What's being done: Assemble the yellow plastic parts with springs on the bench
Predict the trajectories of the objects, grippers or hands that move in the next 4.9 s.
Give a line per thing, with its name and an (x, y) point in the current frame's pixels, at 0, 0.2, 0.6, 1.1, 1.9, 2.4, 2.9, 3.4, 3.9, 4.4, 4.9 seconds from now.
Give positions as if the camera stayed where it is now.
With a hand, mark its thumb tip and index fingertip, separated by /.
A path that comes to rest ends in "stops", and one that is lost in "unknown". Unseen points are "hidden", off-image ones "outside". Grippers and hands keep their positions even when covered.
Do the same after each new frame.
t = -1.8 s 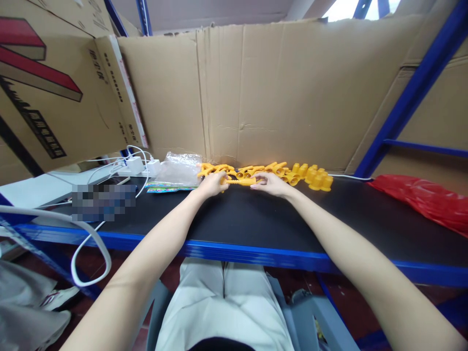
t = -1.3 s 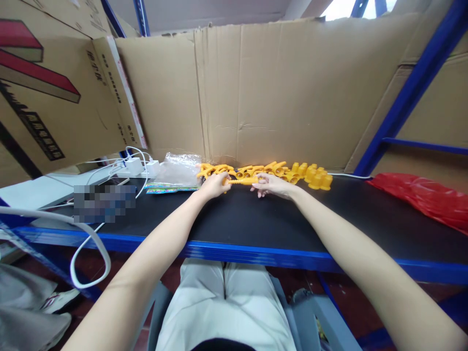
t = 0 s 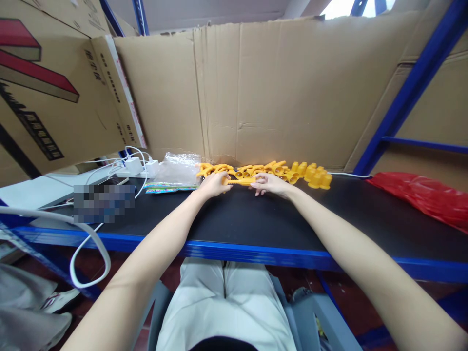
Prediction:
yellow T-handle corkscrew: (230, 181) (230, 181) (231, 181) (274, 150) hidden hidden hidden hidden hidden hidden hidden
yellow plastic sleeve: (248, 181) (247, 181) (248, 180) (290, 152) hidden hidden hidden hidden hidden hidden hidden
yellow plastic sleeve: hidden hidden hidden hidden hidden hidden (312, 183) (307, 188) (285, 184) (270, 177) (266, 179)
left hand: (231, 187)/(228, 180) (231, 187)/(229, 180) (233, 187)/(231, 176) (231, 185)/(232, 185) (230, 186)/(231, 188) (230, 187)/(231, 189) (230, 187)/(231, 189) (209, 179)/(212, 174) (213, 188)/(223, 181) (217, 188)/(225, 184) (207, 186)/(212, 181)
right hand: (250, 186)/(252, 182) (250, 182)/(252, 184) (251, 175)/(252, 179) (286, 151)/(293, 152) (269, 176)/(270, 169) unknown

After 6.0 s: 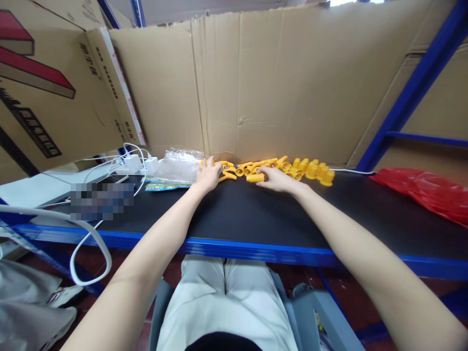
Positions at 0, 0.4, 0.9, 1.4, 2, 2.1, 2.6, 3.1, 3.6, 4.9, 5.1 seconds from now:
left hand: (222, 170)/(222, 169) (226, 176)/(228, 172) (229, 181)/(229, 180) (228, 181)/(229, 180) (230, 181)/(234, 179) (227, 179)/(234, 174) (230, 182)/(229, 177) stops
right hand: (257, 184)/(257, 178) (251, 186)/(250, 180) (253, 187)/(253, 182) (251, 187)/(252, 181) (248, 187)/(249, 181) (249, 186)/(249, 180) (253, 184)/(251, 175) (252, 170)/(256, 185) (254, 169)/(256, 185) (252, 181)/(257, 177) (252, 176)/(256, 182)

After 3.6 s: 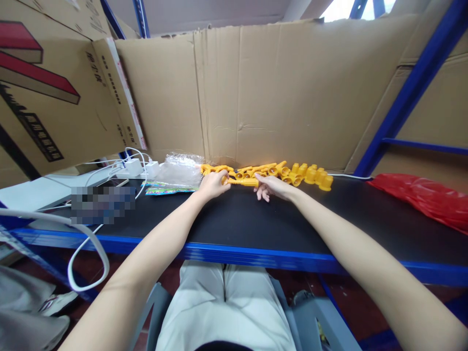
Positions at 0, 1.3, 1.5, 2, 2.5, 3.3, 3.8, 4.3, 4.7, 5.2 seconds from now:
yellow T-handle corkscrew: (230, 180) (230, 180) (230, 180) (229, 180) (230, 180) (230, 180) (230, 180) (238, 177) (277, 153) (280, 147)
yellow plastic sleeve: (249, 181) (248, 180) (248, 181) (248, 180) (249, 180) (247, 181) (247, 181) (258, 170) (294, 151) (282, 163)
left hand: (229, 184)/(228, 179) (229, 184)/(228, 179) (229, 184)/(227, 179) (228, 184)/(227, 178) (230, 183)/(229, 177) (228, 183)/(227, 177) (228, 183)/(227, 178) (237, 182)/(236, 172) (233, 184)/(235, 184) (233, 184)/(235, 185)
right hand: (253, 174)/(255, 190) (252, 186)/(256, 182) (251, 181)/(255, 187) (249, 187)/(250, 176) (251, 171)/(254, 189) (251, 182)/(250, 186) (250, 179)/(252, 186) (263, 164)/(261, 170) (295, 145)/(298, 149) (281, 164)/(281, 156)

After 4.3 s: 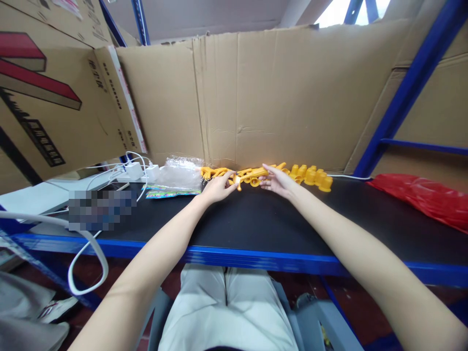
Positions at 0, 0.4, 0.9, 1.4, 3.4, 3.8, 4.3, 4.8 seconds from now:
yellow T-handle corkscrew: (238, 179) (276, 155) (279, 149) (271, 164) (267, 166) stops
yellow plastic sleeve: (258, 173) (294, 153) (281, 165) hidden hidden hidden hidden hidden
yellow plastic sleeve: hidden hidden hidden hidden (287, 190) (266, 186) (259, 190) (258, 188)
left hand: (237, 185)/(236, 174) (234, 186)/(235, 186) (234, 186)/(236, 187) (233, 187)/(236, 188) (224, 187)/(225, 189) (221, 188)/(224, 187) (228, 192)/(224, 191) (229, 192)/(225, 192)
right hand: (263, 166)/(261, 172) (294, 147)/(297, 151) (281, 166)/(280, 158) (277, 179)/(274, 168) (278, 182)/(285, 178) (264, 194)/(267, 188) (262, 196)/(260, 188) (261, 193)/(259, 186)

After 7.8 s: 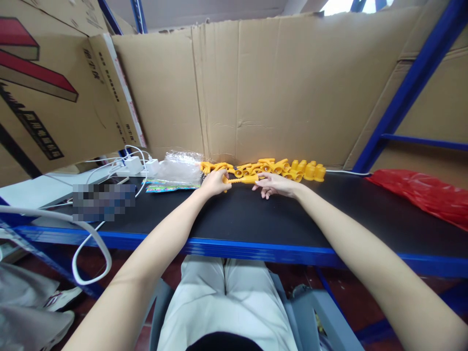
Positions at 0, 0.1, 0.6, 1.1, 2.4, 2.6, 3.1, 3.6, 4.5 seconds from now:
yellow T-handle corkscrew: (230, 181) (230, 181) (230, 181) (231, 181) (231, 181) (231, 181) (231, 181) (242, 173) (258, 154)
yellow plastic sleeve: (250, 179) (249, 180) (248, 179) (249, 179) (249, 179) (249, 179) (248, 180) (263, 167) hidden
left hand: (229, 185)/(228, 179) (229, 185)/(228, 179) (229, 185)/(228, 179) (229, 186)/(228, 179) (231, 185)/(230, 179) (230, 185)/(229, 179) (230, 186)/(229, 180) (236, 178)/(232, 169) (230, 183)/(230, 185)
right hand: (255, 179)/(255, 182) (254, 180)/(256, 182) (251, 181)/(253, 181) (251, 175)/(258, 184) (252, 173)/(258, 186) (252, 173)/(257, 186) (252, 179)/(254, 183) (267, 160)/(268, 164) (260, 163)/(256, 161)

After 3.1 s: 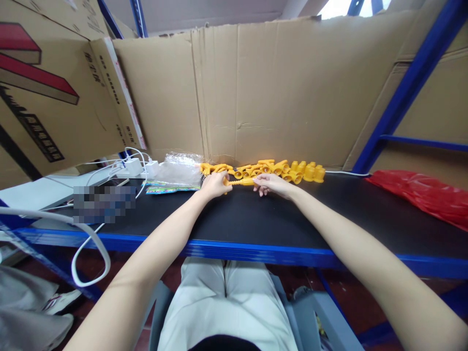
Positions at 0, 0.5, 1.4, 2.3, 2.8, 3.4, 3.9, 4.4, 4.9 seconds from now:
yellow T-handle corkscrew: (231, 182) (241, 174) (257, 155) (266, 161) stops
yellow plastic sleeve: (248, 181) (263, 168) hidden hidden hidden hidden hidden hidden hidden
yellow plastic sleeve: hidden hidden hidden hidden hidden (304, 184) (276, 185) (267, 185) (267, 186)
left hand: (230, 187)/(229, 181) (235, 179)/(232, 170) (229, 185)/(230, 187) (229, 186)/(230, 188) (228, 185)/(229, 188) (210, 184)/(213, 177) (211, 185)/(214, 178) (218, 183)/(223, 175) (221, 174)/(222, 172)
right hand: (251, 181)/(254, 184) (266, 161)/(267, 165) (259, 165)/(256, 163) (278, 157)/(278, 145) (311, 176)/(311, 168) (300, 177)/(303, 174) (272, 179)/(276, 180) (265, 178)/(270, 180) (264, 178)/(270, 181)

